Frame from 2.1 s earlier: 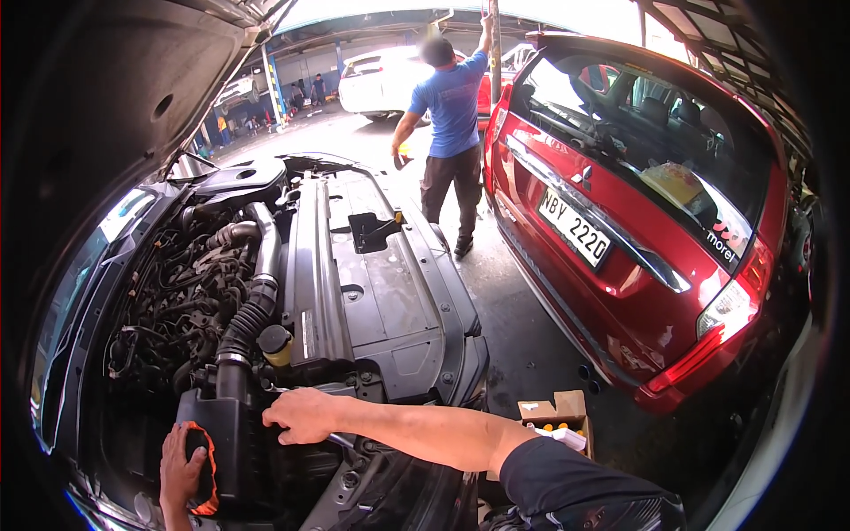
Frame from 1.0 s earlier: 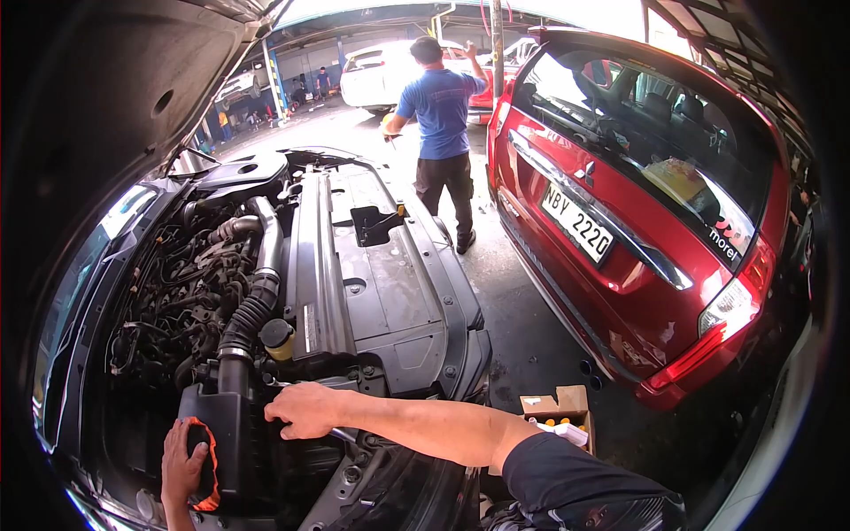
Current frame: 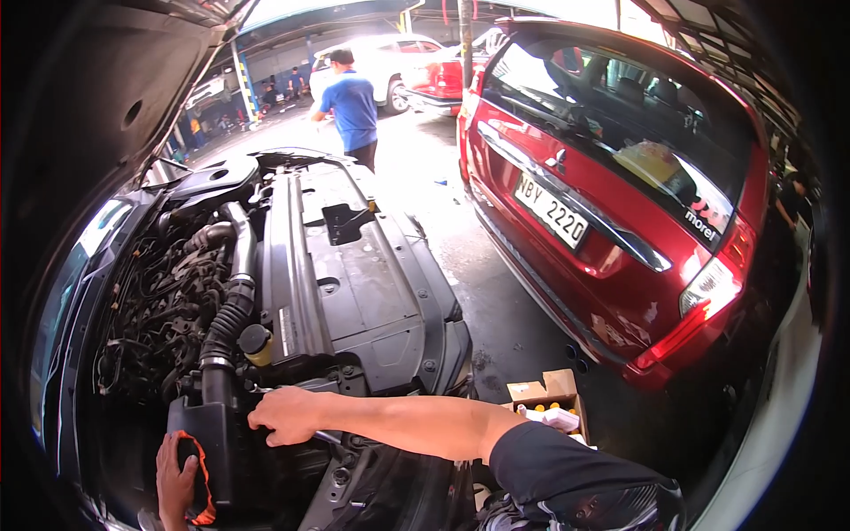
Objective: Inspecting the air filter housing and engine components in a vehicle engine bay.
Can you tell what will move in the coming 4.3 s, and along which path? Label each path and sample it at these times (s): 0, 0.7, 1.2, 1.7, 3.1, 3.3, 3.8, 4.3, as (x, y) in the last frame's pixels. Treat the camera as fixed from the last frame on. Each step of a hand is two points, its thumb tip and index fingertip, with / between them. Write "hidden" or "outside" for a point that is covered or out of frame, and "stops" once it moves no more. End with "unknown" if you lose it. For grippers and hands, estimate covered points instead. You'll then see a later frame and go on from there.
black cloth with orange trim: (197, 478) (191, 469) (196, 477) hidden (168, 466) (171, 451) (174, 473) (195, 477)

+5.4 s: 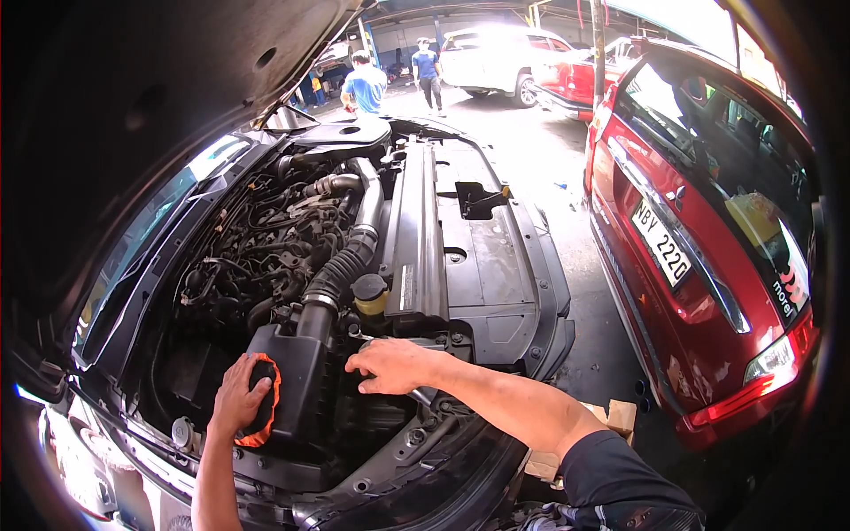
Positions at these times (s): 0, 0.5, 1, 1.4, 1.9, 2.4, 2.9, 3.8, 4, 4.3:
black cloth with orange trim: hidden (276, 390) (280, 388) (278, 385) (281, 382) (296, 363) (306, 360) (308, 360) (309, 360) hidden
right hand: (363, 390)/(353, 369) (381, 377)/(366, 358) (384, 370)/(366, 351) (385, 368)/(367, 350) (385, 361)/(368, 346) (330, 352)/(316, 335) (353, 368)/(340, 351) stops

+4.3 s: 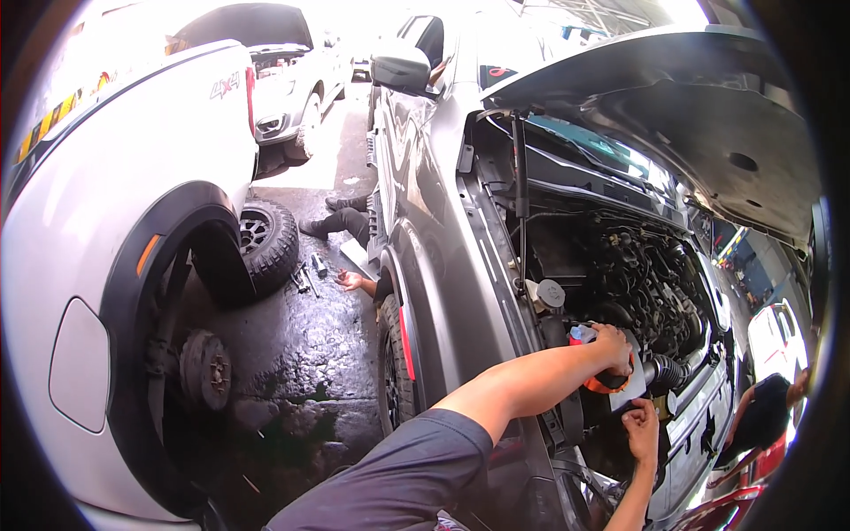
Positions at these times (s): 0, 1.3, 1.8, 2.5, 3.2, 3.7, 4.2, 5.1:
black cloth with orange trim: hidden (609, 378) (609, 378) (605, 382) (577, 316) (573, 284) hidden hidden
right hand: (623, 419)/(632, 404) (623, 420)/(633, 405) (623, 419)/(633, 404) (620, 425)/(632, 409) (624, 384)/(626, 371) (656, 368)/(659, 358) (639, 375)/(643, 366) (633, 375)/(636, 365)

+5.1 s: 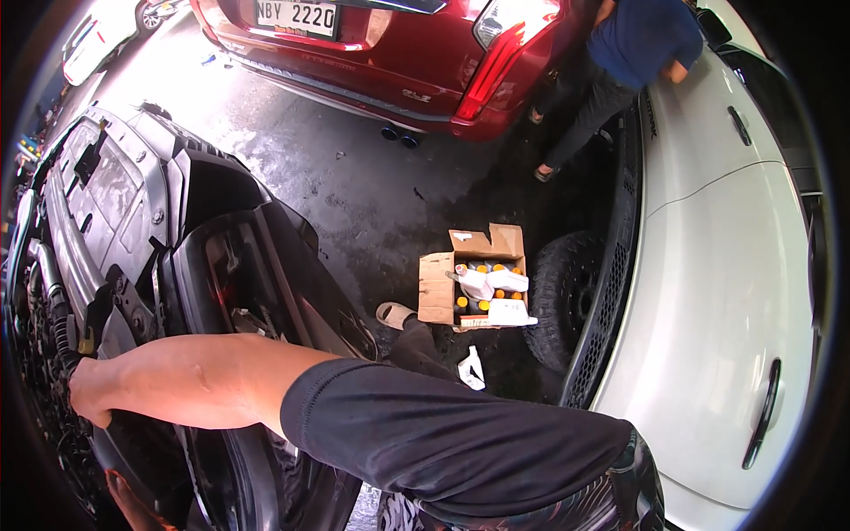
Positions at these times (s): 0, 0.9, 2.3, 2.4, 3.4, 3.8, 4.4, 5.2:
black cloth with orange trim: hidden (143, 498) (148, 475) (149, 476) (150, 478) stops
right hand: (105, 418)/(98, 413) (117, 413)/(112, 405) (130, 401)/(117, 387) (130, 401)/(117, 387) (130, 402)/(119, 389) stops

